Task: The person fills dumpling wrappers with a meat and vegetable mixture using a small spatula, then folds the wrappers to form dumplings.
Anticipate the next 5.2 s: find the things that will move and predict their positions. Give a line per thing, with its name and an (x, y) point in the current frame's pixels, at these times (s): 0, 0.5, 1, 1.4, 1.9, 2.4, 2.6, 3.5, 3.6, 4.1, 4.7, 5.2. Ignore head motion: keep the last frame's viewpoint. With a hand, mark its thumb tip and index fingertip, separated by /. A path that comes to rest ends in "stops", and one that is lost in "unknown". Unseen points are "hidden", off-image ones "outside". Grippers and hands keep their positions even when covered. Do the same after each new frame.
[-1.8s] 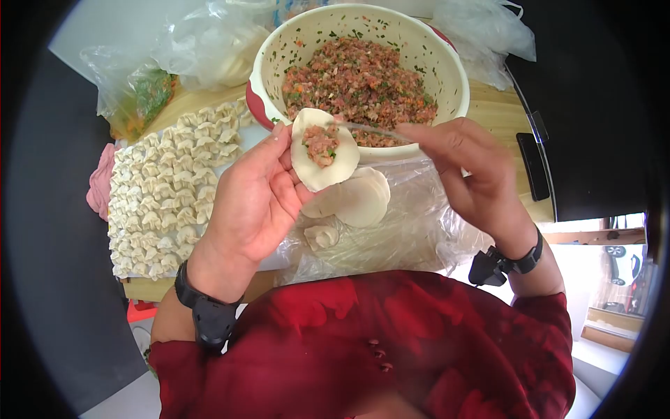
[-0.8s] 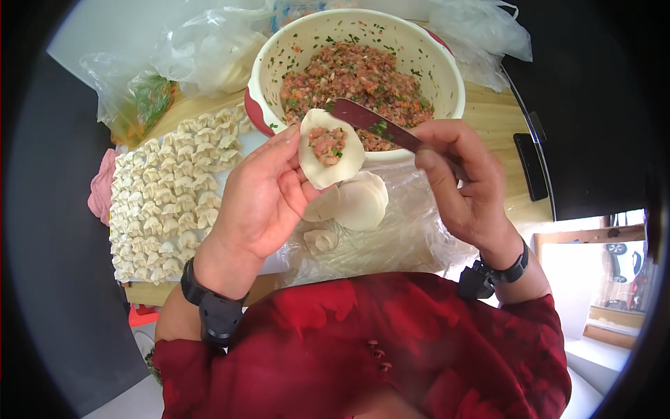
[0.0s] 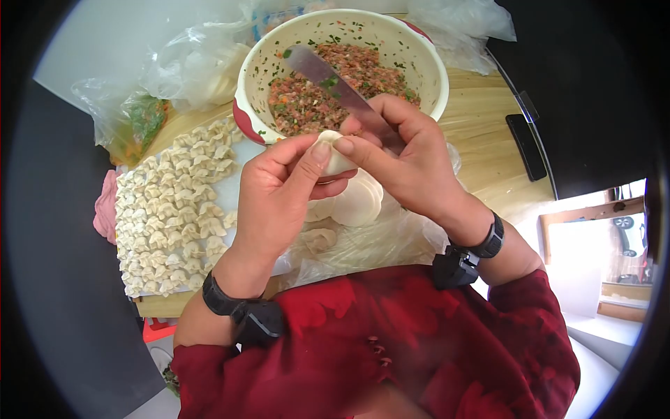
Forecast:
metal spatula: (349, 97) (349, 101) (334, 109) (323, 109) (406, 99) (505, 77) (505, 69) (527, 36) (543, 64) (513, 179) (506, 137) (586, 165)
dumpling with meat filling: (335, 154) (323, 154) (329, 159) (307, 160) (235, 145) hidden hidden hidden hidden hidden hidden hidden
white plastic bag: (466, 16) (466, 16) (466, 16) (466, 16) (466, 16) (466, 16) (466, 16) (483, 7) (490, 17) (496, 124) (505, 154) (519, 159)
left hand: (321, 146)/(336, 132) (316, 158)/(319, 135) (313, 157)/(312, 141) (302, 161)/(292, 157) (231, 147)/(230, 141) (232, 152)/(234, 141) (230, 156)/(232, 137) (210, 176)/(213, 165) (249, 161)/(256, 152) (491, 163)/(515, 140) (486, 154)/(484, 134) (481, 140)/(476, 129)
right hand: (345, 144)/(356, 138) (345, 153)/(350, 146) (343, 152)/(347, 142) (322, 151)/(318, 145) (429, 134)/(416, 118) (509, 92)/(502, 86) (500, 81)/(499, 84) (507, 30)/(512, 33) (519, 59)/(524, 61) (496, 193)/(502, 188) (505, 149)/(507, 139) (568, 160)/(564, 157)

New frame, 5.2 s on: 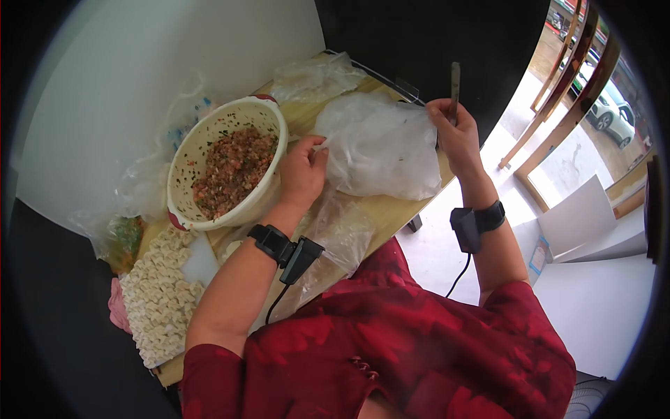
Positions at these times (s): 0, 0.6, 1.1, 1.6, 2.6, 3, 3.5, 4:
metal spatula: (454, 96) (384, 142) (369, 139) (357, 137) (479, 129) (453, 154) (492, 164) (447, 171)
white plastic bag: (379, 145) (383, 152) (268, 70) (299, 65) (296, 72) stops
clear plastic bag: (316, 78) (316, 78) (343, 66) (341, 102) (387, 124) (394, 144) (408, 162) (398, 167)
left hand: (329, 153)/(324, 147) (368, 173)/(355, 140) (198, 74)/(202, 67) (279, 74)/(277, 65) (310, 118)/(317, 105) (342, 154)/(338, 122) (344, 156)/(350, 135) (367, 172)/(381, 137)
right hand: (429, 109)/(427, 108) (389, 158)/(382, 156) (340, 92)/(336, 90) (374, 139)/(368, 135) (443, 137)/(448, 135) (443, 162)/(449, 154) (469, 178)/(475, 168) (443, 180)/(447, 174)

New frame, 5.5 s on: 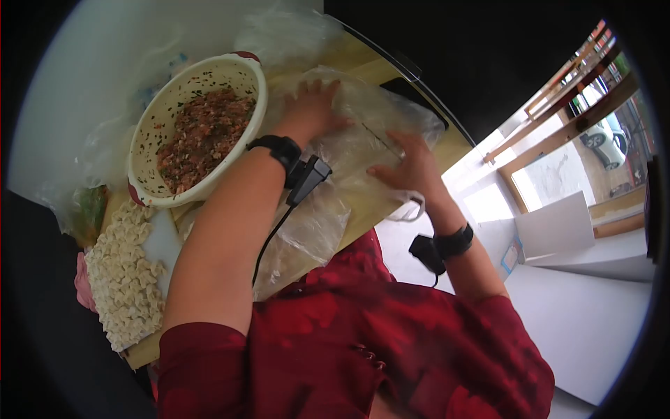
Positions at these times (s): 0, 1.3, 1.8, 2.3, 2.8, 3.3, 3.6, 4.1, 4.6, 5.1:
metal spatula: (383, 141) (423, 135) (379, 140) (387, 119) (366, 115) (423, 244) (448, 247) (340, 286) (307, 269) (385, 270)
clear plastic bag: (375, 131) (352, 112) stops
left hand: (341, 119)/(336, 83) (106, 349)/(105, 345) (127, 334)/(124, 328) (148, 330)/(146, 325) (161, 324)/(160, 317) (154, 316)/(152, 306) (151, 318)/(149, 308) (205, 352)/(217, 344) (158, 367)/(158, 357) (167, 325)/(167, 314)
right hand: (378, 168)/(390, 131) (394, 140)/(384, 133) (366, 143)/(358, 140) (375, 135)/(364, 131) (357, 125)/(350, 121) (428, 225)/(413, 236) (453, 235)/(441, 235) (334, 270)/(334, 286) (299, 269)/(294, 271) (366, 276)/(370, 287)

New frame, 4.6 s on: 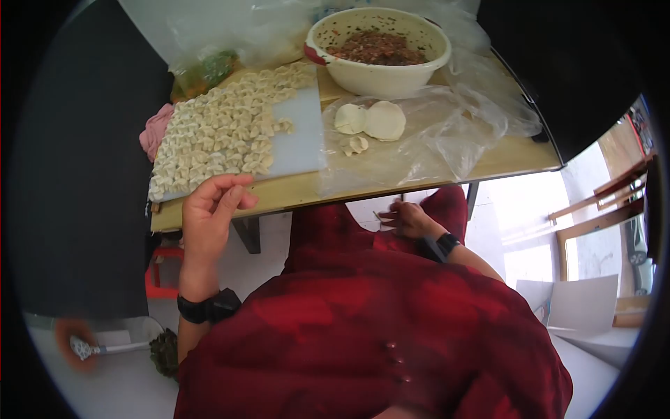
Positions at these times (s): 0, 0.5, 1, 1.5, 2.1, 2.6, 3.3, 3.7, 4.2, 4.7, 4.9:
metal spatula: (401, 209) (508, 190) (425, 93) (393, 100) (428, 100) (445, 95) (429, 82) (426, 90) (434, 92) (418, 87) (417, 86)
stack of round dumpling wrappers: (384, 122) (384, 122) (384, 122) (379, 123) (408, 115) (408, 108) stops
round dumpling wrapper: hidden hidden hidden hidden hidden (410, 103) (401, 112) (397, 120) (396, 114) (378, 93) (372, 98)
creased dumpling wrapper: hidden hidden hidden hidden hidden hidden (399, 131) (397, 137) (403, 128) (394, 122) (396, 117)
left hand: (237, 188)/(245, 180) (292, 147)/(299, 139) (364, 144)/(368, 128) (354, 150)/(357, 126) (360, 146)/(361, 123) (403, 114)/(409, 119) (400, 103)/(405, 99) (394, 105)/(396, 107) (386, 103)/(387, 103) (362, 74)/(379, 76) (351, 84)/(364, 86)
right hand: (396, 205)/(387, 207) (491, 191)/(489, 205) (422, 109)/(424, 114) (389, 118)/(399, 113) (423, 109)/(426, 110) (438, 105)/(442, 107) (404, 100)/(411, 109) (403, 110)/(406, 115) (410, 107)/(414, 112) (401, 101)/(407, 105) (397, 104)/(403, 109)

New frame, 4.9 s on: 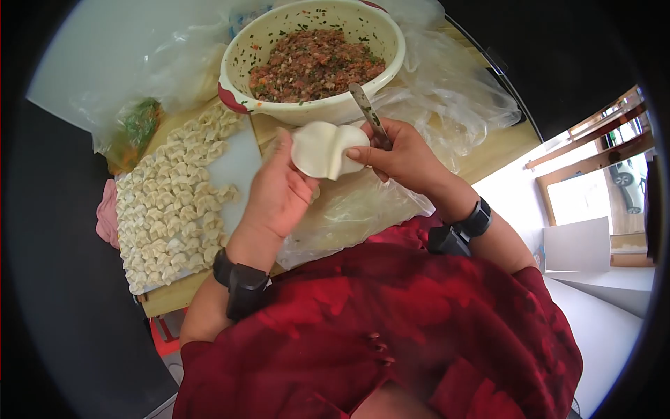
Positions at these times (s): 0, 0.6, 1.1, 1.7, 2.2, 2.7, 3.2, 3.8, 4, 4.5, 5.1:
metal spatula: (371, 117) (359, 120) (358, 43) (397, 10) outside outside outside hidden hidden hidden hidden
white bowl of filling with red handles: (312, 60) (312, 60) (312, 60) (315, 64) (292, 31) (294, 27) (294, 26) (296, 34) (295, 28) (294, 23) outside
round dumpling wrapper: (316, 149) (264, 146) (291, 146) (217, 119) (225, 84) (236, 74) (239, 73) (259, 124) (313, 137) (284, 98) (281, 85)
creased dumpling wrapper: (351, 149) (361, 164) stops
left hand: (286, 137)/(303, 129) (232, 139)/(250, 130) (263, 129)/(282, 125) (194, 106)/(211, 101) (204, 73)/(218, 69) (215, 63)/(228, 58) (219, 64)/(229, 58) (235, 104)/(248, 100) (312, 119)/(324, 122) (272, 84)/(286, 78) (282, 68)/(288, 73)
right hand: (349, 153)/(357, 149) (365, 147)/(363, 138) (374, 37)/(376, 32) (382, 37)/(386, 32) (363, 8)/(368, 3) (359, 2)/(368, 4) outside/(369, 10) (363, 36)/(361, 40) (361, 36)/(359, 39) (361, 39)/(359, 39) (434, 20)/(428, 18)

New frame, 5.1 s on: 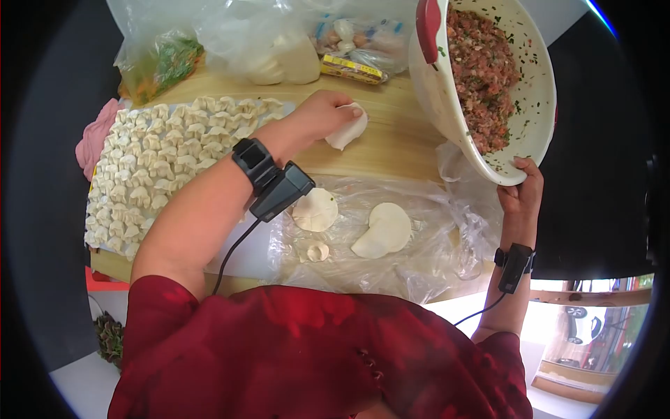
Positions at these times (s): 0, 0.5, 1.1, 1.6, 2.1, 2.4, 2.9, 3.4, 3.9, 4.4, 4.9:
metal spatula: hidden hidden hidden hidden hidden hidden (498, 168) (481, 177) (470, 190) (470, 181) (469, 179)
white bowl of filling with red handles: (484, 82) (450, 84) (428, 85) (424, 84) (434, 85) (439, 84) (425, 83) stops
round dumpling wrapper: (347, 126) (336, 91) (331, 119) (324, 160) (400, 203) (398, 199) (399, 187) (402, 203) (398, 212) (346, 234) (260, 217)
left hand: (360, 111)/(359, 116) (345, 83)/(347, 80) (356, 124)/(369, 107) (336, 140)/(343, 144) (403, 172)/(416, 173) (404, 173)/(414, 171) (405, 167)/(413, 161) (410, 179)/(423, 178) (407, 195)/(426, 189) (344, 210)/(365, 200) (260, 202)/(273, 191)
right hand: (515, 157)/(510, 148) (491, 158)/(486, 148) (480, 156)/(475, 149) (476, 148)/(472, 140) (527, 141)/(494, 139) (527, 144)/(503, 140) (492, 160)/(488, 156) (471, 197)/(467, 188) (464, 218)/(458, 207) (445, 200)/(441, 201) (446, 196)/(442, 195)

